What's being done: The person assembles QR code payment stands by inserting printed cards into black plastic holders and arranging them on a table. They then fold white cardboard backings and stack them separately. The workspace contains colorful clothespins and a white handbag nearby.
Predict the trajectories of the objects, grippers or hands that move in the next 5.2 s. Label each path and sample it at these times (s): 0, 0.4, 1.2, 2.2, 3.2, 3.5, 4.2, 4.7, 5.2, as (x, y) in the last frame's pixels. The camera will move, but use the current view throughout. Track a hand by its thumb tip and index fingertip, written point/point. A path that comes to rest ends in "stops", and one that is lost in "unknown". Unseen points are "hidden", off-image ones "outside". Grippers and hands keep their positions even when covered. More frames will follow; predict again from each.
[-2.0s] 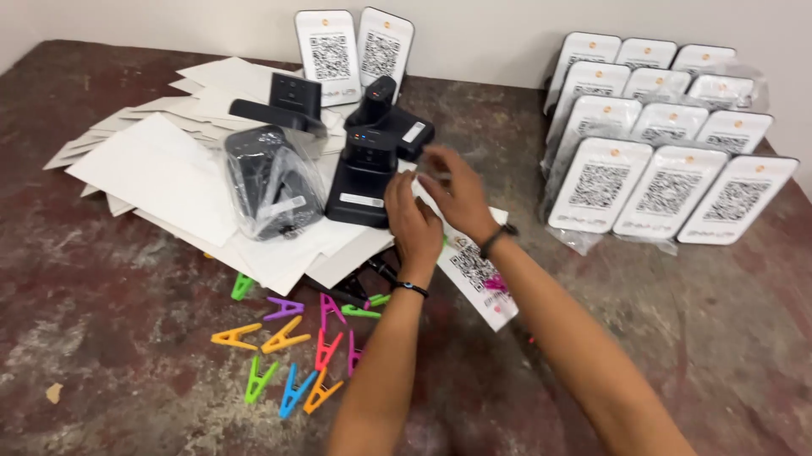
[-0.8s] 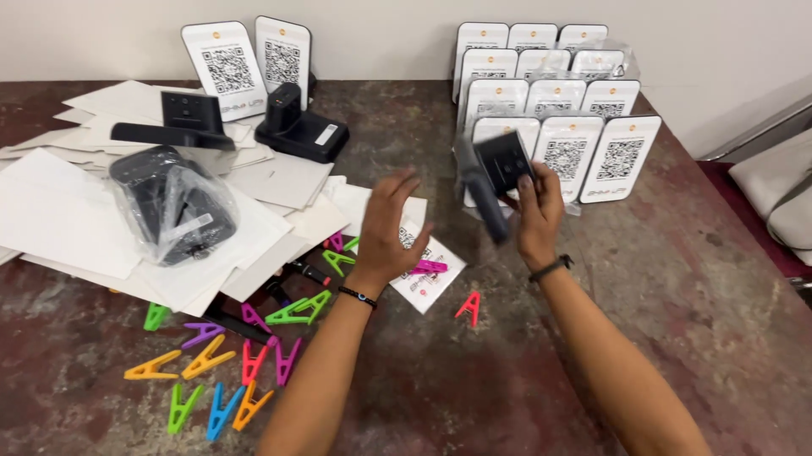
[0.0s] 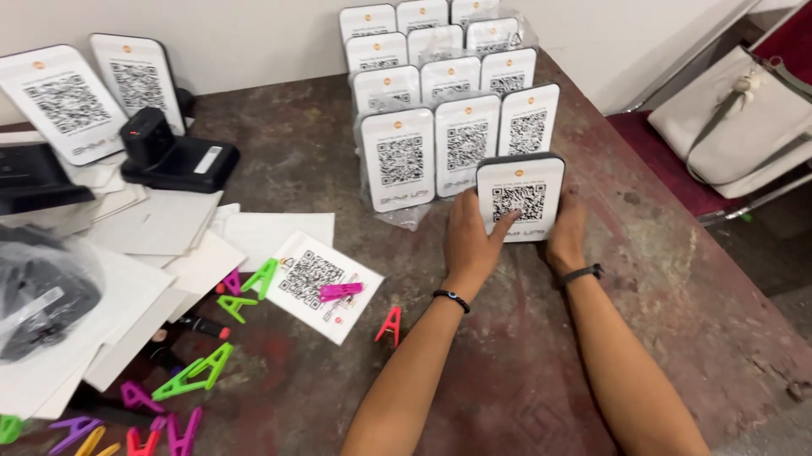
black stand with white QR card: (519, 199) (528, 198) (547, 195) (550, 185) (547, 183) (548, 183) stops
left hand: (516, 215)/(483, 195) (511, 220)/(487, 191) (507, 239)/(502, 201) (510, 246)/(507, 208) (505, 250)/(500, 203) (514, 255)/(506, 204) (516, 250)/(516, 202) (512, 243)/(513, 202) (513, 241)/(518, 206)
right hand: (572, 188)/(542, 193) (566, 188)/(543, 196) (518, 213)/(588, 159) (516, 215)/(578, 154) (514, 218)/(577, 162) (515, 218)/(576, 162) (517, 212)/(574, 166) (520, 212)/(576, 170) (526, 213)/(578, 176)

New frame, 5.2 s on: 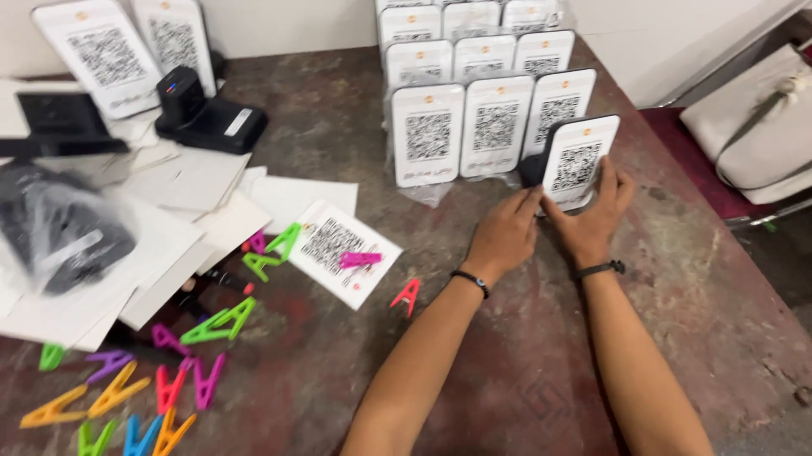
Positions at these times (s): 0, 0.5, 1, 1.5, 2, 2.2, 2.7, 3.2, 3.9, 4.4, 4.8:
black stand with white QR card: (211, 119) (211, 119) (201, 123) (225, 131) (278, 165) (321, 172) (472, 198) (468, 201) (490, 189) (494, 179) (512, 186)
left hand: (533, 221)/(541, 185) (324, 173)/(323, 164) (220, 155)/(196, 147) (176, 158)/(180, 157) (213, 143)/(196, 129) (256, 137)/(256, 142) (410, 188)/(411, 196) (436, 231)/(422, 213) (438, 243)/(443, 198) (448, 257)/(457, 209) (454, 264)/(471, 214)
right hand: (548, 194)/(605, 157) (410, 213)/(404, 202) (213, 154)/(208, 105) (221, 166)/(237, 121) (296, 171)/(293, 166) (346, 171)/(333, 159) (480, 202)/(498, 171) (479, 210)/(491, 187) (499, 212)/(550, 172) (507, 206)/(542, 174) (505, 209)/(527, 185)

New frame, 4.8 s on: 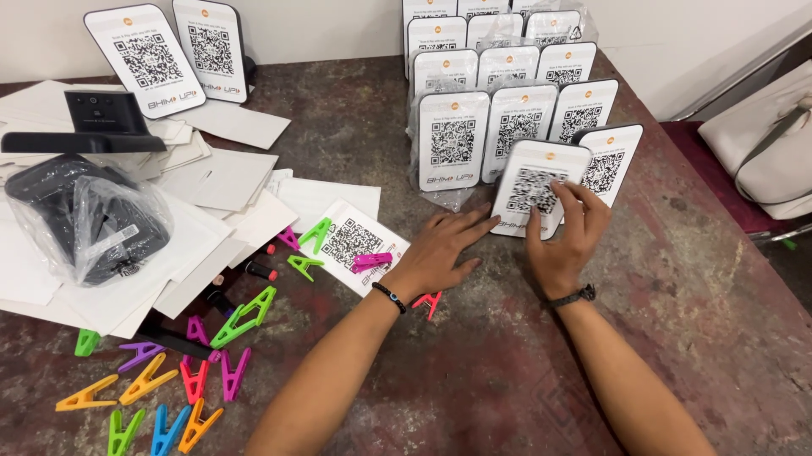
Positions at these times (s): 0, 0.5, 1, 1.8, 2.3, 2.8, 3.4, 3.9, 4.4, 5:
red clothespin: (429, 301) (429, 301) (429, 301) (429, 301) (429, 301) (429, 301) (429, 301) (405, 267) (338, 219) (338, 219)
QR card in plastic sleeve: (357, 247) (357, 247) (357, 247) (357, 247) (357, 247) (357, 247) (357, 247) (341, 238) (331, 235) (331, 235)
magenta clothespin: (372, 260) (372, 260) (372, 260) (372, 260) (372, 260) (372, 260) (372, 260) (329, 262) (318, 234) (318, 234)
left hand: (477, 263)/(497, 215) (478, 265)/(496, 214) (476, 261)/(495, 214) (482, 272)/(497, 219) (483, 271)/(497, 218) (480, 270)/(495, 216) (484, 267)/(493, 213) (382, 281)/(396, 251) (262, 165)/(236, 139) (251, 142)/(229, 122)
right hand: (531, 212)/(555, 189) (529, 214)/(553, 209) (534, 216)/(549, 211) (549, 206)/(573, 190) (573, 202)/(627, 178) (566, 206)/(620, 180) (554, 208)/(626, 180) (419, 291)/(406, 260) (287, 177)/(279, 163) (225, 67)/(240, 61)

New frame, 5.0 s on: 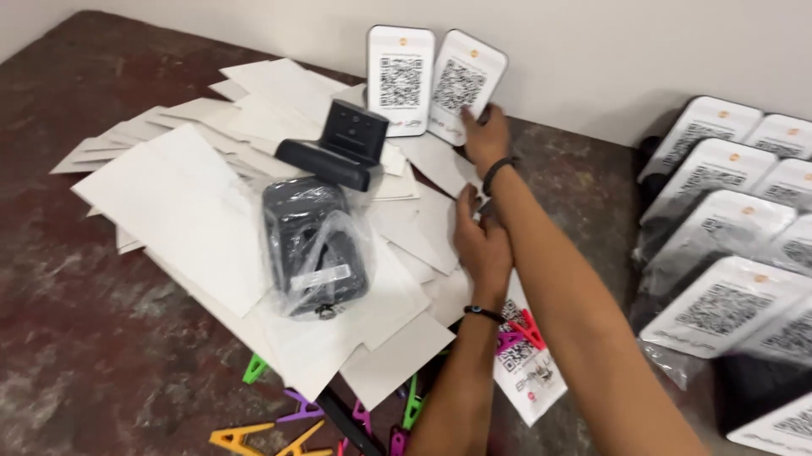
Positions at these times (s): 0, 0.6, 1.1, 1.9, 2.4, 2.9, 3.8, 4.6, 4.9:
black stand with white QR card: (463, 87) (524, 139) (750, 383) (740, 419) (754, 416) (767, 417) (772, 410) (764, 407) (760, 402)
left hand: (485, 214)/(469, 183) (477, 199)/(444, 182) (698, 381)/(676, 342) (690, 429)/(652, 397) (688, 420)/(679, 392) (694, 436)/(707, 417) (684, 436)/(720, 412) (687, 439)/(724, 395) (682, 438)/(710, 393)
right hand: (462, 113)/(476, 109) (537, 177)/(548, 168) (759, 414)/(776, 392) outside outside outside outside/(726, 449) (791, 452)/outside (785, 452)/outside

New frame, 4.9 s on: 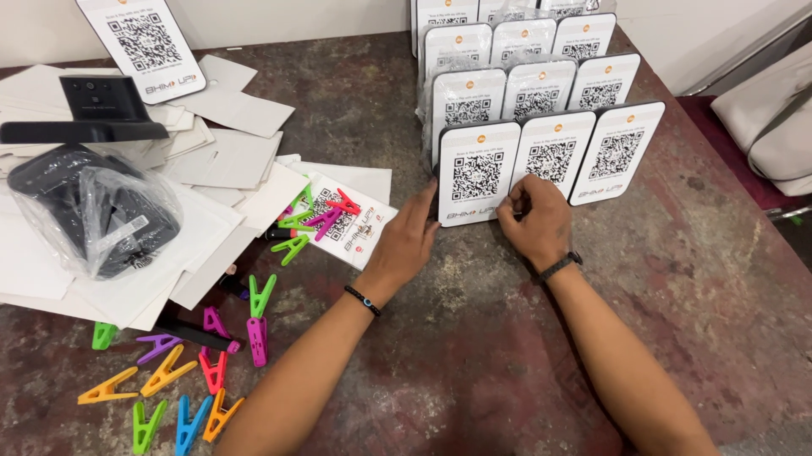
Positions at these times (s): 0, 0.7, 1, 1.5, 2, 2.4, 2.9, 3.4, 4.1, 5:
black stand with white QR card: (142, 42) (142, 42) (142, 42) (142, 42) (142, 42) (142, 42) (142, 42) (142, 42) (142, 42) (152, 60)
left hand: (437, 223)/(432, 181) (442, 222)/(438, 177) (442, 223)/(438, 178) (442, 222)/(437, 178) (443, 226)/(442, 183) (437, 225)/(433, 185) (435, 229)/(433, 189) (431, 232)/(432, 192) (280, 160)/(235, 134) (258, 157)/(211, 137)
right hand: (507, 200)/(519, 201) (557, 170)/(630, 143) (529, 187)/(627, 141) (527, 190)/(625, 142) (513, 199)/(615, 151) (498, 214)/(593, 157) (476, 220)/(572, 162) (480, 222)/(568, 162) (291, 160)/(287, 140) (173, 88)/(185, 78)

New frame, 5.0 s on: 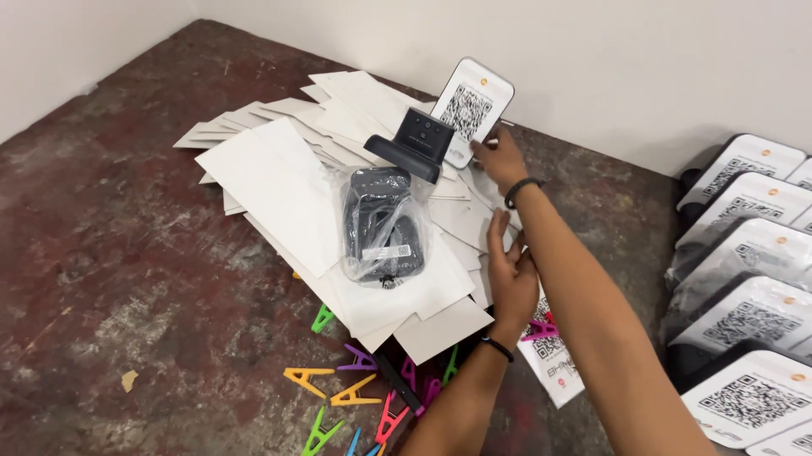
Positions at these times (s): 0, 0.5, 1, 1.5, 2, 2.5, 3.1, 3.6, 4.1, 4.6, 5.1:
black stand with white QR card: (468, 111) (540, 143) outside outside outside outside outside outside outside outside outside
left hand: (530, 252)/(500, 211) (558, 263)/(512, 208) outside/(745, 380) outside outside outside outside outside outside outside (470, 252)/(450, 231)
right hand: (472, 141)/(482, 137) (550, 183)/(557, 176) outside outside outside outside outside outside outside outside (554, 355)/(557, 331)

